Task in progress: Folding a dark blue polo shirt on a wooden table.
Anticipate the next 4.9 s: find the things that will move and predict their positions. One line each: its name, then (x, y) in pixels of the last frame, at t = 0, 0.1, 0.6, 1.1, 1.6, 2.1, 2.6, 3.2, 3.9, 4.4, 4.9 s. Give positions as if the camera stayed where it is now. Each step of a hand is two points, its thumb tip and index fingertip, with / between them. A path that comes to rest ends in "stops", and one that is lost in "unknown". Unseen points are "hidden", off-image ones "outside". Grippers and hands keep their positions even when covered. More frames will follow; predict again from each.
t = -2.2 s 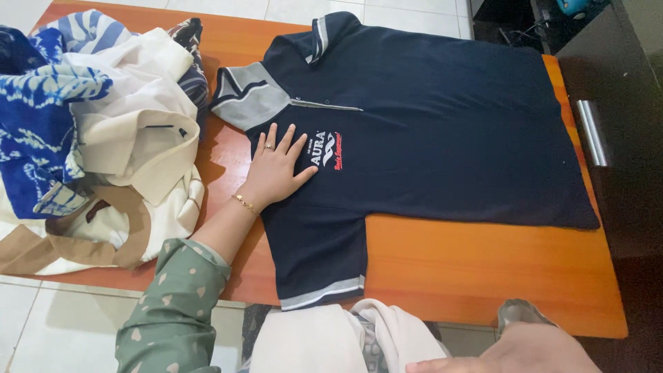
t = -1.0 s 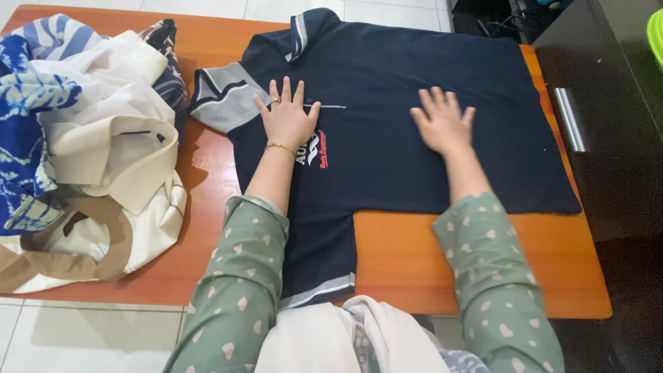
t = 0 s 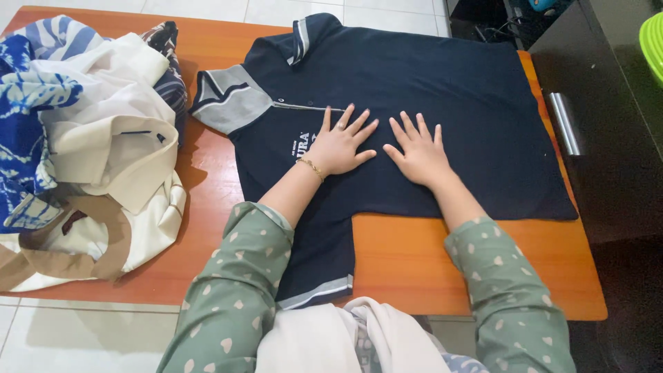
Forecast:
right hand: (391, 145)/(398, 119) (390, 146)/(395, 122) (492, 147)/(504, 130) (418, 160)/(425, 133) (465, 146)/(476, 129) (483, 148)/(497, 131) (447, 156)/(464, 133) (485, 144)/(505, 133) (513, 140)/(519, 130) (566, 199)/(587, 203) (578, 196)/(582, 188)

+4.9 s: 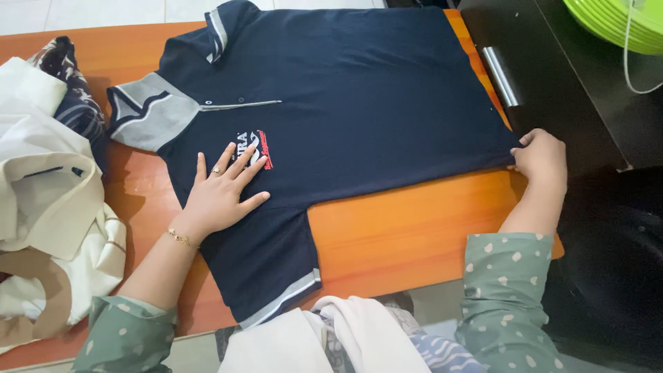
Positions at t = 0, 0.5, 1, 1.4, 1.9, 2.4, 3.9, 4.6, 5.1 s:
left hand: (267, 196)/(261, 159) (265, 196)/(261, 159) (264, 198)/(262, 162) (264, 195)/(261, 162) (297, 190)/(297, 155) (314, 195)/(304, 154) (316, 196)/(306, 156) unknown
right hand: (518, 157)/(521, 148) (504, 124)/(524, 126) (454, 128)/(472, 115) (458, 128)/(477, 112) (315, 176)/(310, 140) (312, 175)/(312, 139) (436, 126)/(450, 109) (437, 125)/(451, 109) unknown

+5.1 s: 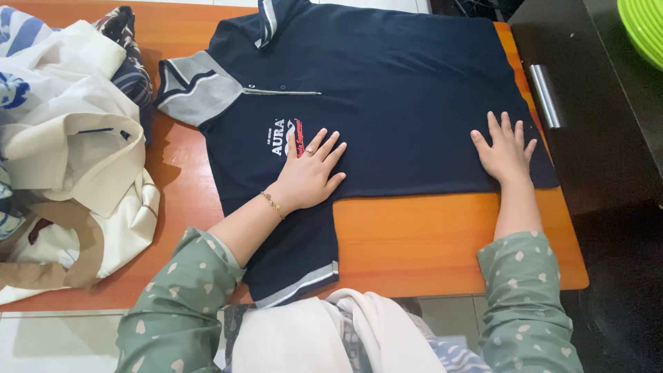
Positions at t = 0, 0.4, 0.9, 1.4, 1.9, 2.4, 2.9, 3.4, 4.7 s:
left hand: (341, 176)/(342, 145) (341, 176)/(342, 145) (342, 176)/(343, 145) (310, 160)/(311, 132) (268, 144)/(256, 113) (271, 143)/(256, 114) (289, 161)/(285, 128) (260, 140)/(238, 96) (272, 143)/(260, 118)

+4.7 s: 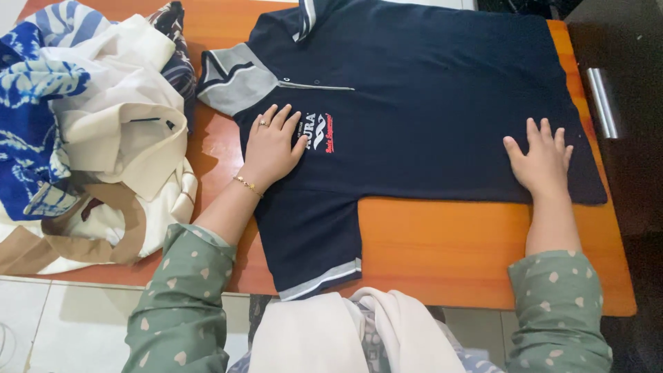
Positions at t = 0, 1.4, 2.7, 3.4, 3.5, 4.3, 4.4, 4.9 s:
left hand: (305, 137)/(295, 111) (322, 142)/(318, 109) (321, 133)/(312, 106) (321, 136)/(312, 110) (320, 137)/(311, 109) (281, 115)/(269, 94) (281, 115)/(269, 93) (283, 116)/(275, 93)
right hand: (509, 140)/(533, 123) (357, 142)/(363, 110) (508, 120)/(527, 108) (507, 119)/(527, 107) (506, 120)/(526, 107) (507, 119)/(527, 105) (505, 120)/(526, 106) (445, 131)/(447, 108)

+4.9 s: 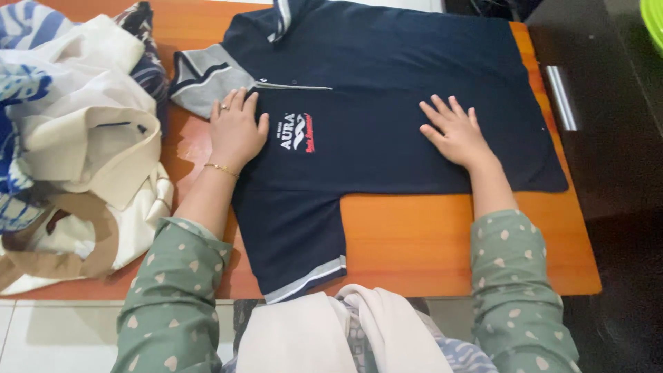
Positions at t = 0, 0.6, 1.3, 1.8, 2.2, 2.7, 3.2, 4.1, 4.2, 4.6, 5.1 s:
left hand: (265, 117)/(256, 95) (268, 114)/(259, 93) (267, 116)/(257, 93) (267, 115)/(258, 93) (268, 117)/(259, 94) (291, 123)/(296, 92) (337, 177)/(340, 146) stops
right hand: (425, 127)/(425, 105) (493, 110)/(505, 97) (447, 124)/(450, 103) (469, 118)/(480, 100) (469, 117)/(481, 100) (438, 121)/(458, 90) (369, 157)/(367, 128) (368, 157)/(367, 129) (368, 156)/(366, 129) (399, 141)/(396, 115) (472, 114)/(485, 99)

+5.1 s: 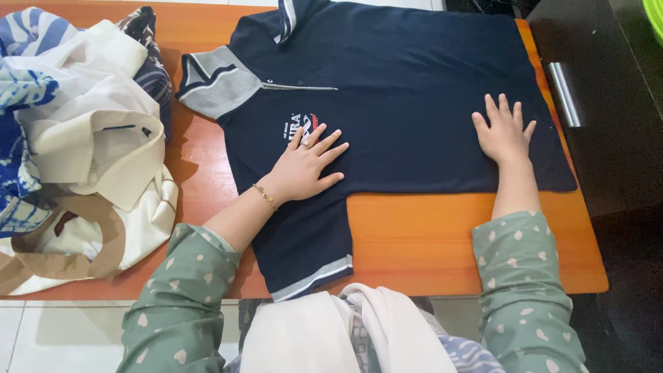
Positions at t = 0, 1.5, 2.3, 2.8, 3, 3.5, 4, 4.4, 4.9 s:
right hand: (474, 113)/(487, 97) (474, 113)/(487, 98) (440, 113)/(462, 79) (379, 150)/(382, 119) (379, 150)/(381, 120) (378, 150)/(381, 116) (378, 150)/(382, 115) (377, 149)/(377, 122) (379, 151)/(379, 121)

